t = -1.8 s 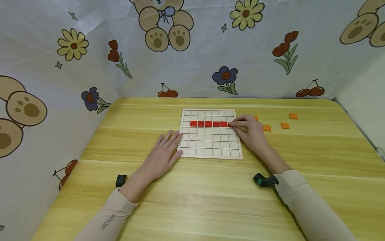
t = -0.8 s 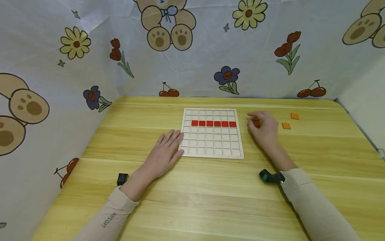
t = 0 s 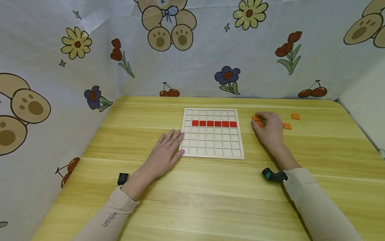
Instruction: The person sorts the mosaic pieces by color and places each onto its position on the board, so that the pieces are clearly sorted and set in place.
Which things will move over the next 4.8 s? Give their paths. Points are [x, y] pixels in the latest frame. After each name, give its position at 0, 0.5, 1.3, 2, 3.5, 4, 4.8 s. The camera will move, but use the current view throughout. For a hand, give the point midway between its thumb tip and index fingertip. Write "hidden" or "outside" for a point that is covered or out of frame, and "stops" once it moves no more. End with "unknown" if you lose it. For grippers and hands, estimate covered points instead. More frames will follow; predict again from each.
orange square mosaic tile: [256, 118] [254, 118] [243, 119] [222, 120] [198, 129] [194, 128] [195, 128]
right hand: [258, 117] [257, 117] [245, 119] [224, 120] [199, 130] stops

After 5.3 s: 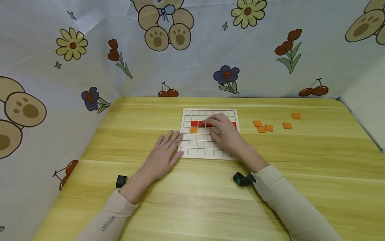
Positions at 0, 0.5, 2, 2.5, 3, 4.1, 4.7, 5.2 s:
orange square mosaic tile: [257, 123] hidden [256, 124] [250, 123] [233, 122] [202, 129] stops
right hand: [209, 126] [240, 120] [259, 124] [253, 123] [237, 122] [205, 129] stops

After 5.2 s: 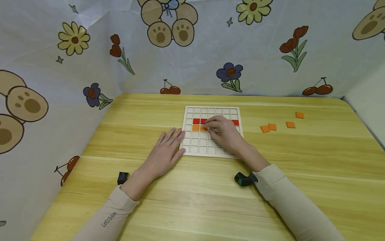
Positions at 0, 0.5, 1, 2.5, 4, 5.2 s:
orange square mosaic tile: [273, 127] [273, 127] [273, 127] [272, 125] [244, 121] [212, 128]
right hand: [208, 129] [220, 123] [229, 121] [272, 125] [245, 121] [213, 129]

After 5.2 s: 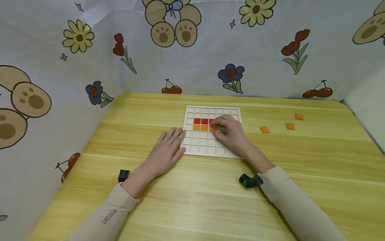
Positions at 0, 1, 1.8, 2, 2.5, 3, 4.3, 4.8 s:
orange square mosaic tile: [265, 129] [265, 129] [265, 129] [265, 129] [264, 129] [264, 128] [227, 126] [222, 128]
right hand: [214, 129] [217, 130] [252, 127] [264, 128] [266, 128] [266, 128] [228, 128] [223, 130]

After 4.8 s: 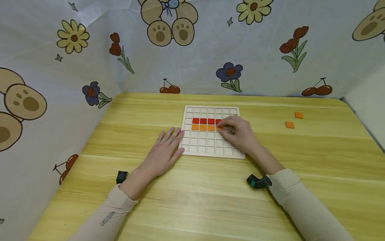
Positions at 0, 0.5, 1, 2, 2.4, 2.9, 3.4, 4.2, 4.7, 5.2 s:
orange square mosaic tile: [290, 125] [290, 125] [290, 125] [289, 124] [288, 124] [288, 125] [281, 127] [259, 125] [238, 124] [227, 128]
right hand: [222, 129] [222, 131] [226, 129] [278, 126] [291, 125] [292, 126] [286, 127] [262, 125] [242, 125] [231, 129]

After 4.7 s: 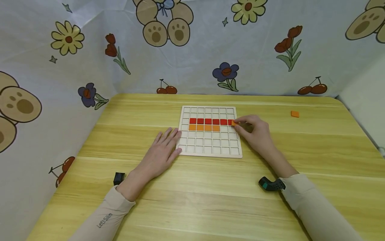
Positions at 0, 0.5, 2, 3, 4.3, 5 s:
orange square mosaic tile: [235, 123] [224, 128] stops
orange square mosaic tile: [295, 114] [295, 114] [295, 114] [295, 114] [269, 118] [245, 123]
right hand: [238, 125] [228, 129] [253, 118] [300, 110] [271, 116] [248, 124]

